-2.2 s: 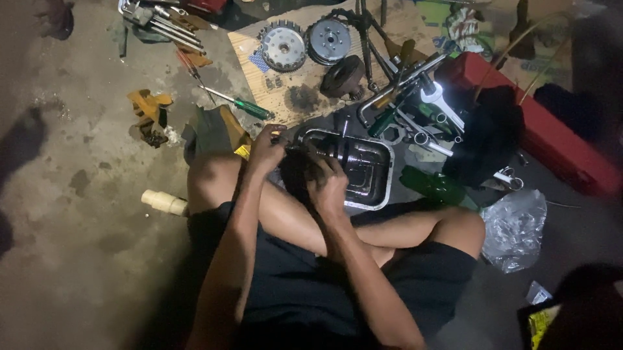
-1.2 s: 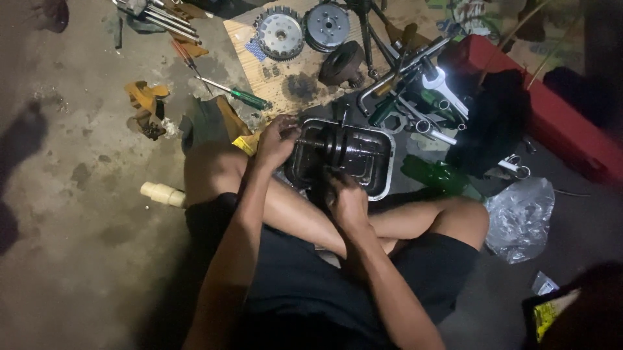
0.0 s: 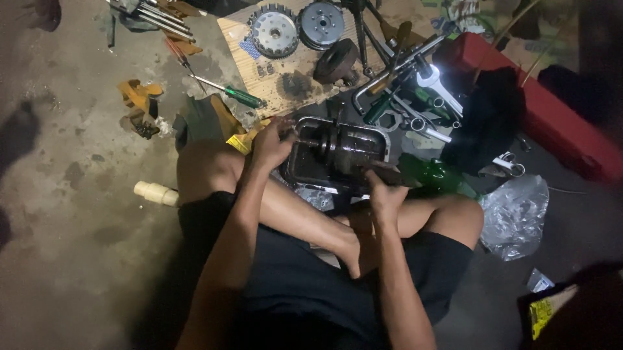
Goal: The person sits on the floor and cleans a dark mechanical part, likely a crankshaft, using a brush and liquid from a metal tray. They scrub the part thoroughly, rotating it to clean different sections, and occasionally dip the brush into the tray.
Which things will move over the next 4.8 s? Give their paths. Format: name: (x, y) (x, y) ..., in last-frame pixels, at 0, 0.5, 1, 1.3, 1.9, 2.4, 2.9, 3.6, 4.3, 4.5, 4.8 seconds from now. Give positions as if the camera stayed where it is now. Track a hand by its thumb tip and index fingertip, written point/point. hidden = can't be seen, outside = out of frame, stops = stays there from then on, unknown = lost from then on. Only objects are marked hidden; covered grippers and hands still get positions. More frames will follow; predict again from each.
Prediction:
dark paintbrush: (382, 172) (382, 171) (339, 162) (335, 174) (331, 175) (328, 192) stops
left hand: (294, 133)/(290, 124) (295, 134)/(292, 126) (294, 130)/(290, 121) (294, 135)/(291, 127) (293, 136)/(290, 128) (314, 157)/(311, 136) (314, 153)/(316, 135) (316, 154)/(314, 137) (316, 150)/(315, 137) (316, 150)/(315, 137) (318, 145)/(317, 135)
right hand: (364, 171)/(375, 166) (366, 172)/(371, 169) (335, 188)/(332, 175) (330, 209)/(329, 185) (329, 202)/(326, 179) (351, 195)/(349, 171) (346, 161)/(350, 142) (351, 164)/(349, 138) (343, 144)/(350, 143) (347, 152)/(347, 145) (347, 154)/(348, 141)

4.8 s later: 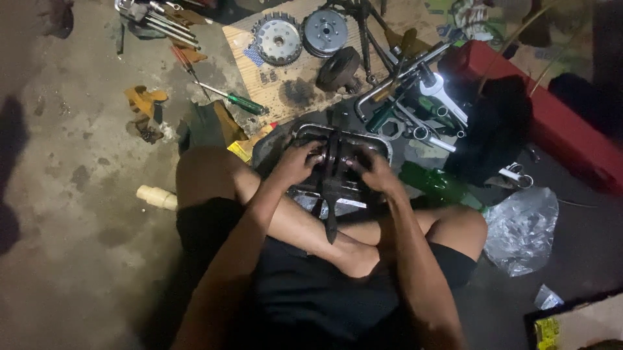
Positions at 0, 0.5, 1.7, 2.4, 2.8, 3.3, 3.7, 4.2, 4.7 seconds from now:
left hand: (322, 157)/(322, 146) (323, 156)/(319, 146) (324, 152)/(321, 149) (323, 146)/(321, 149) (321, 142)/(316, 161) (321, 140)/(316, 160) (320, 142)/(317, 163) (319, 144)/(316, 154) (322, 144)/(317, 161)
right hand: (351, 165)/(353, 152) (355, 176)/(362, 168) (356, 183)/(356, 146) (346, 182)/(356, 162) (350, 182)/(355, 165) (353, 182)/(356, 150) (354, 180)/(356, 147) (342, 179)/(355, 141) (350, 180)/(357, 170)

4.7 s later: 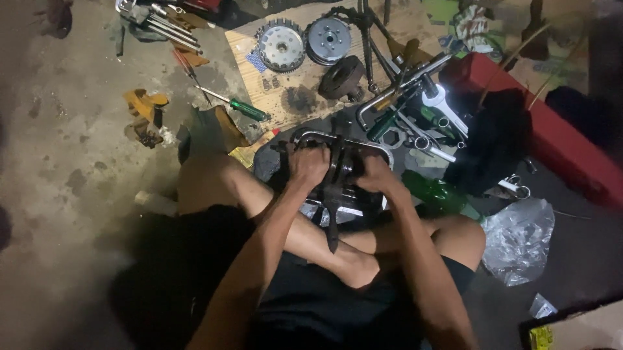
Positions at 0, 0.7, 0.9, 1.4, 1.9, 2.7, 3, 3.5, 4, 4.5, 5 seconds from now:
right hand: (350, 184)/(357, 174) (351, 187)/(356, 158) (353, 184)/(358, 160) (352, 184)/(359, 151) (348, 181)/(353, 159) (355, 186)/(362, 150) stops

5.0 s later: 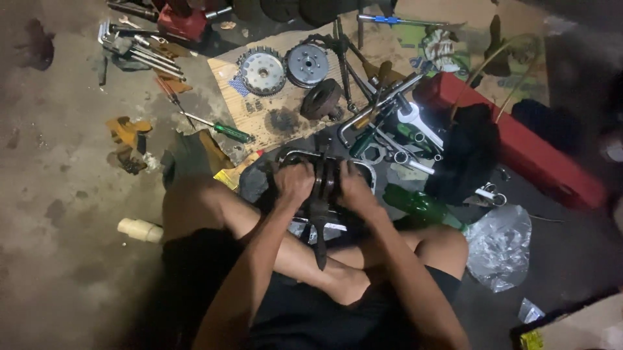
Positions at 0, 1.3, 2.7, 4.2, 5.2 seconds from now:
dark paintbrush: (318, 226) (318, 226) (318, 226) (328, 208) (375, 196)
left hand: (308, 168)/(302, 180) (309, 166)/(307, 182) (312, 160)/(308, 177) (293, 166)/(292, 160) (295, 181)/(297, 175)
right hand: (340, 201)/(342, 164) (331, 194)/(344, 186) (329, 197)/(334, 186) (337, 234)/(327, 211) (360, 192)/(365, 187)

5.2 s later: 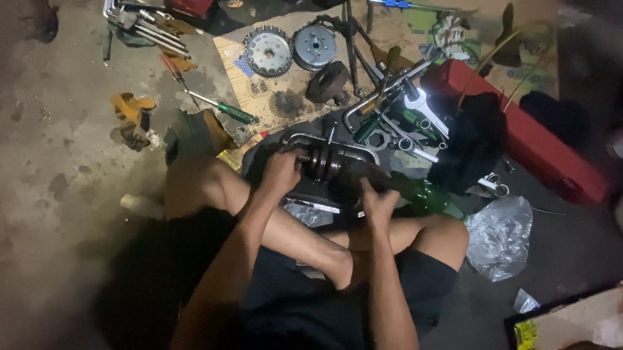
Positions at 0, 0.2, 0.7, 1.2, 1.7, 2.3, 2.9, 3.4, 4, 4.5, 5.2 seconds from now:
dark paintbrush: (378, 181) (369, 180) (362, 183) (367, 187) (367, 181) (382, 185) (371, 184) (369, 182) (386, 183) (372, 183) (369, 183)
right hand: (363, 176)/(369, 172) (355, 173)/(360, 164) (345, 177)/(351, 171) (349, 183)/(355, 174) (351, 177)/(356, 167) (364, 177)/(370, 167) (357, 174)/(360, 167) (352, 177)/(354, 169) (367, 177)/(375, 172) (357, 176)/(364, 168) (351, 175)/(359, 168)

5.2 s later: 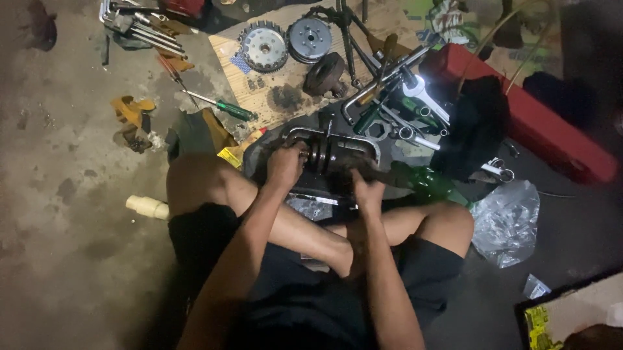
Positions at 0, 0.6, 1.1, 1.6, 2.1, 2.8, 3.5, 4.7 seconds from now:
dark paintbrush: (370, 175) (361, 177) (364, 156) (381, 153) (374, 161) (370, 164) (379, 165) (361, 176)
right hand: (351, 167)/(359, 160) (351, 180)/(354, 173) (353, 153)/(368, 154) (369, 146)/(378, 148) (357, 159)/(365, 154) (356, 163)/(363, 153) (368, 162)/(369, 161) (347, 167)/(351, 161)

